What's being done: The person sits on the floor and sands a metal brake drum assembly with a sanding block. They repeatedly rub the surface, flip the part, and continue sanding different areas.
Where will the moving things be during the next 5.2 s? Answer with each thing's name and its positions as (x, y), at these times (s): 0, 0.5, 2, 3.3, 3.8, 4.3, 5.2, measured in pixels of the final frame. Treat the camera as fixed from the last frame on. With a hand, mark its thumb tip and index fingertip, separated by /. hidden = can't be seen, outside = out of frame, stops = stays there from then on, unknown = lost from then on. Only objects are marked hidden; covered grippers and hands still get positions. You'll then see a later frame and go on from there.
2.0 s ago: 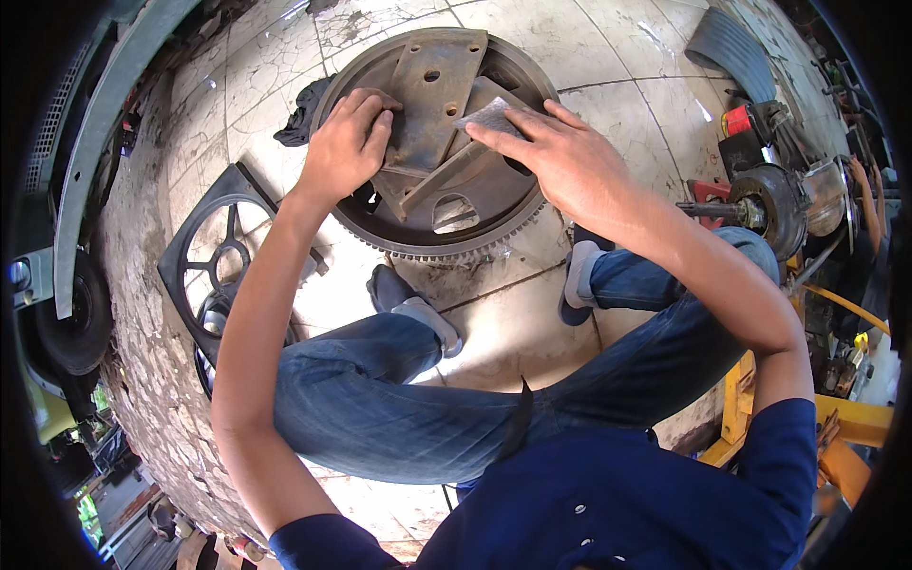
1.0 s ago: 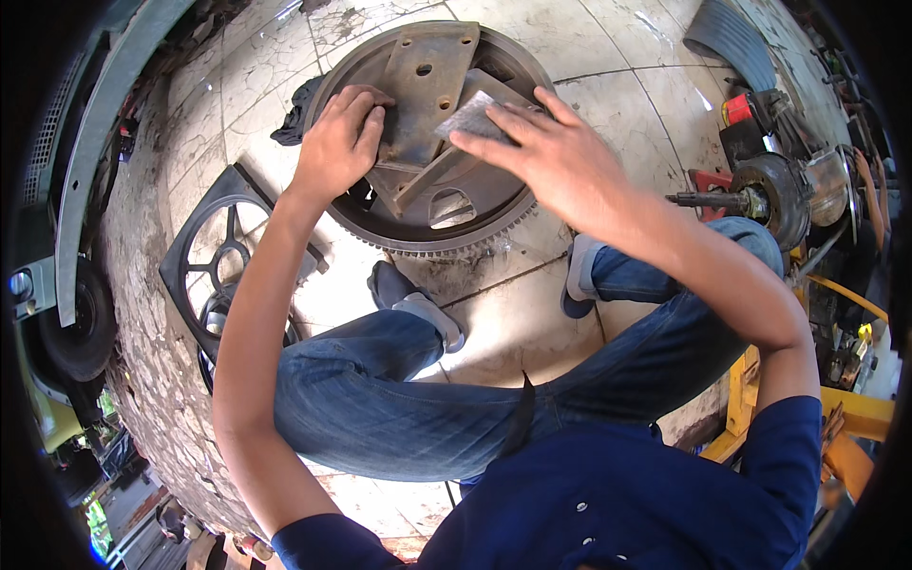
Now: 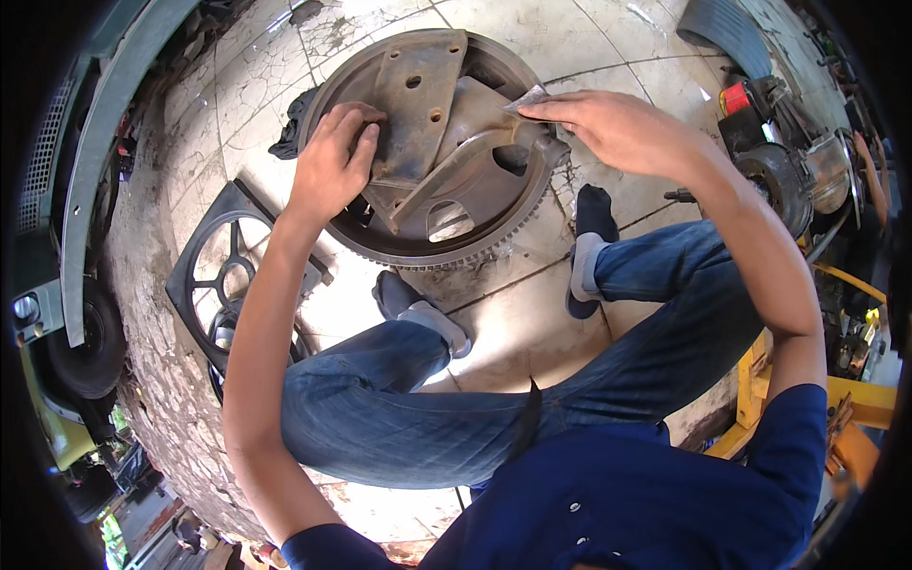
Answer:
red and grey sandpaper sheet: (529, 100) (530, 90) (571, 121) (554, 83) (552, 91) (551, 79) (552, 67)
rusty steel bracket with holes: (413, 108) (403, 103) (403, 103) (403, 103) (378, 114) (376, 116) (373, 61)
left hand: (371, 127)/(375, 117) (505, 159)/(531, 128) (498, 151)/(526, 116) (502, 153)/(532, 118) (382, 51)/(402, 30) (427, 45)/(407, 40) (387, 13)/(347, 3)
right hand: (568, 118)/(522, 107) (571, 90)/(532, 79) (613, 127)/(590, 124) (588, 91)/(560, 79) (588, 98)/(552, 89) (594, 92)/(555, 79) (594, 75)/(557, 63)

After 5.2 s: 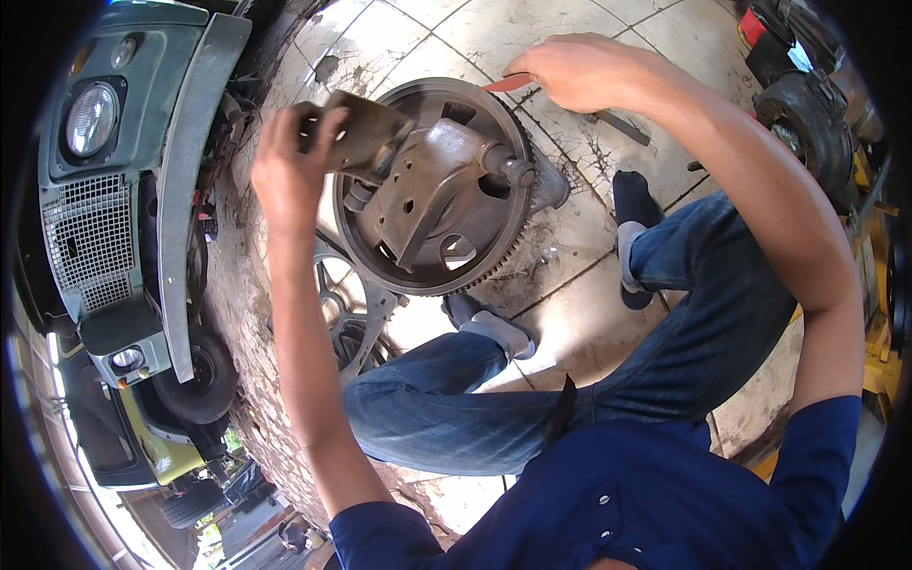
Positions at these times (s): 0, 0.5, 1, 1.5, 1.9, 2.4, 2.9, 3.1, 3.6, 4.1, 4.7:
red and grey sandpaper sheet: (509, 83) (518, 74) (454, 204) (441, 159) (438, 191) (453, 185) (415, 208) (413, 202) (374, 179) (402, 203) (372, 174)
rusty steel bracket with holes: (359, 135) (446, 174) (446, 174) (446, 174) (441, 172) (443, 168) (455, 148) (456, 138) (457, 155) (449, 141) (489, 147)
left hand: (338, 109)/(308, 111) (451, 208)/(430, 175) (359, 194)/(358, 179) (371, 191)/(375, 174) (417, 227)/(395, 172) (423, 245)/(395, 170) (383, 197)/(386, 153) (384, 196)/(389, 153) (382, 199)/(388, 161) (376, 200)/(374, 184) (371, 201)/(367, 173)
right hand: (549, 75)/(516, 74) (549, 67)/(524, 61) (512, 233)/(445, 200) (486, 238)/(446, 165) (501, 255)/(441, 191) (503, 207)/(453, 192) (459, 212)/(407, 204) (457, 236)/(406, 217) (397, 212)/(382, 185) (422, 249)/(401, 215) (378, 185)/(398, 170)

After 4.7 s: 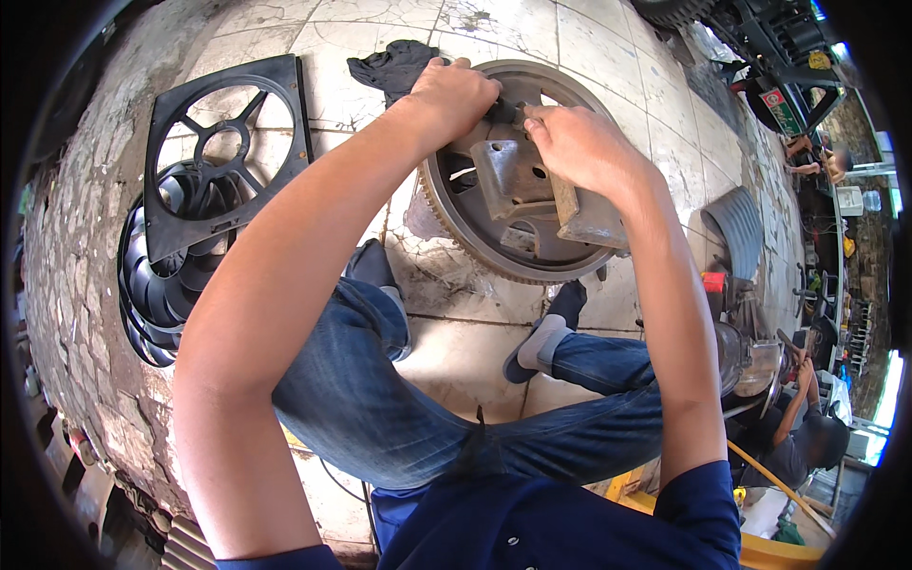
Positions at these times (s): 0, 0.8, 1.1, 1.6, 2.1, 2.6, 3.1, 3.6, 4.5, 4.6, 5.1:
red and grey sandpaper sheet: (533, 113) (533, 113) (540, 122) (535, 112) (536, 115) (533, 114) (545, 120) (595, 231) (638, 210) (638, 207) (650, 218)
rusty steel bracket with holes: (573, 192) (572, 193) (565, 195) (570, 191) (566, 193) (566, 194) (569, 195) (574, 174) (608, 249) stops
left hand: (462, 112)/(485, 93) (472, 114)/(497, 86) (465, 109)/(488, 86) (473, 109)/(485, 89) (477, 112)/(491, 92) (469, 114)/(487, 91) (473, 114)/(490, 92) (471, 114)/(488, 89) (614, 186)/(615, 168) (613, 185)/(615, 167) (637, 200)/(640, 161)
right hand: (535, 127)/(542, 135) (542, 130)/(539, 121) (549, 153)/(543, 126) (542, 128)/(536, 117) (548, 131)/(539, 116) (544, 126)/(535, 118) (555, 147)/(546, 129) (591, 287)/(580, 238) (674, 208)/(632, 183) (671, 211)/(632, 184) (753, 217)/(657, 166)

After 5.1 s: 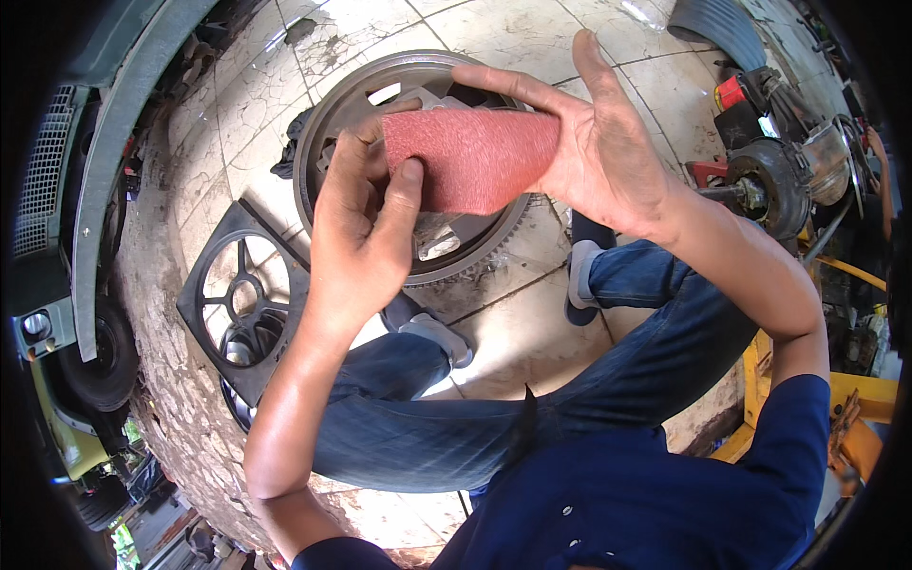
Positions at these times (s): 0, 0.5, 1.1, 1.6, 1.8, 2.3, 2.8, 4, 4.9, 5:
red and grey sandpaper sheet: (467, 160) (369, 140) (356, 169) (355, 159) (344, 156) (380, 177) (380, 165) (406, 185) (367, 155) (399, 178)
rusty steel bracket with holes: (445, 221) (445, 221) (424, 167) (426, 165) (424, 167) (428, 163) (427, 164) (432, 161) (423, 166) (432, 164)
left hand: (426, 165)/(412, 115) (327, 142)/(318, 123) (349, 181)/(352, 157) (368, 201)/(389, 164) (349, 203)/(377, 163) (356, 224)/(400, 184) (359, 229)/(407, 178) (360, 236)/(409, 190) (357, 215)/(388, 171) (365, 227)/(401, 183)
right hand: (606, 20)/(456, 83) (619, 14)/(437, 65) (494, 216)/(477, 155) (506, 228)/(477, 161) (507, 229)/(475, 160) stops

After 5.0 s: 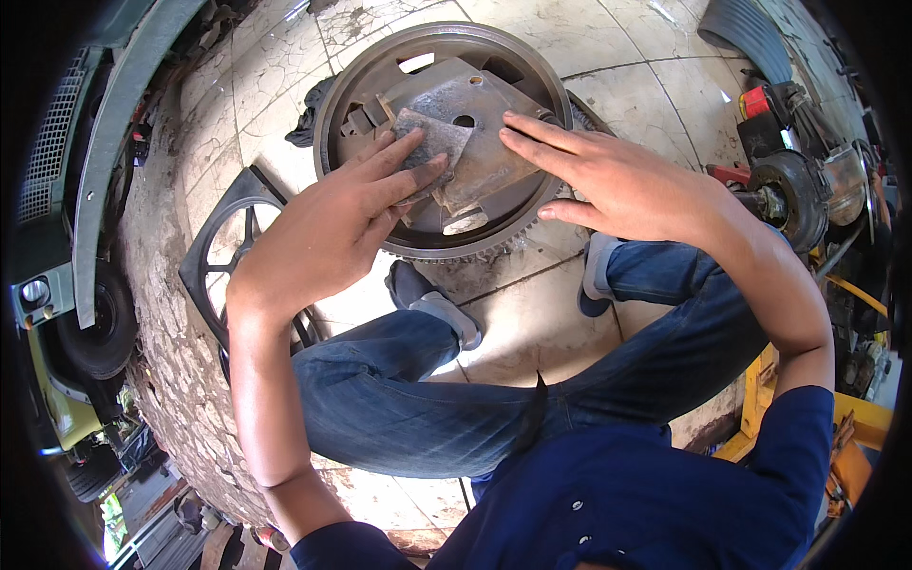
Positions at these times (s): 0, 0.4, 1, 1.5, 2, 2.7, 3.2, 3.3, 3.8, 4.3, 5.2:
red and grey sandpaper sheet: (430, 147) (410, 140) (381, 98) (373, 111) (376, 106) (375, 85) (390, 97) (370, 109) (385, 102) (388, 111) (391, 117)
left hand: (391, 195)/(432, 153) (384, 183)/(416, 141) (369, 134)/(384, 95) (375, 120)/(382, 96) (375, 117)/(388, 98) (389, 126)/(400, 93) (381, 129)/(391, 98) (374, 124)/(379, 103) (387, 122)/(393, 98) (370, 147)/(392, 99) (389, 155)/(392, 97)

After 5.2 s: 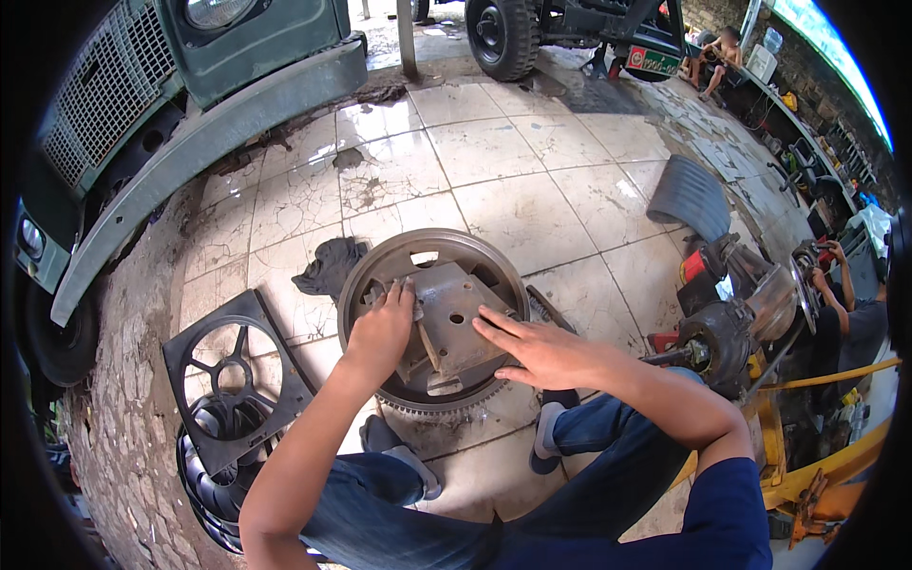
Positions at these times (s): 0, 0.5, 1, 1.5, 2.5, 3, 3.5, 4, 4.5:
red and grey sandpaper sheet: (405, 299) (412, 304) (410, 303) (415, 308) (405, 301) (405, 292) (418, 319) (415, 304) (408, 313)
left hand: (398, 327)/(408, 284) (404, 329)/(417, 290) (397, 328)/(416, 290) (390, 334)/(425, 296) (390, 331)/(417, 293) (390, 324)/(418, 285) (405, 339)/(428, 303) (405, 342)/(431, 303) (389, 348)/(422, 304)
right hand: (501, 376)/(479, 321) (501, 375)/(479, 319) (500, 375)/(478, 319) (509, 365)/(484, 314) (540, 341)/(517, 290) (537, 338)/(516, 294) unknown

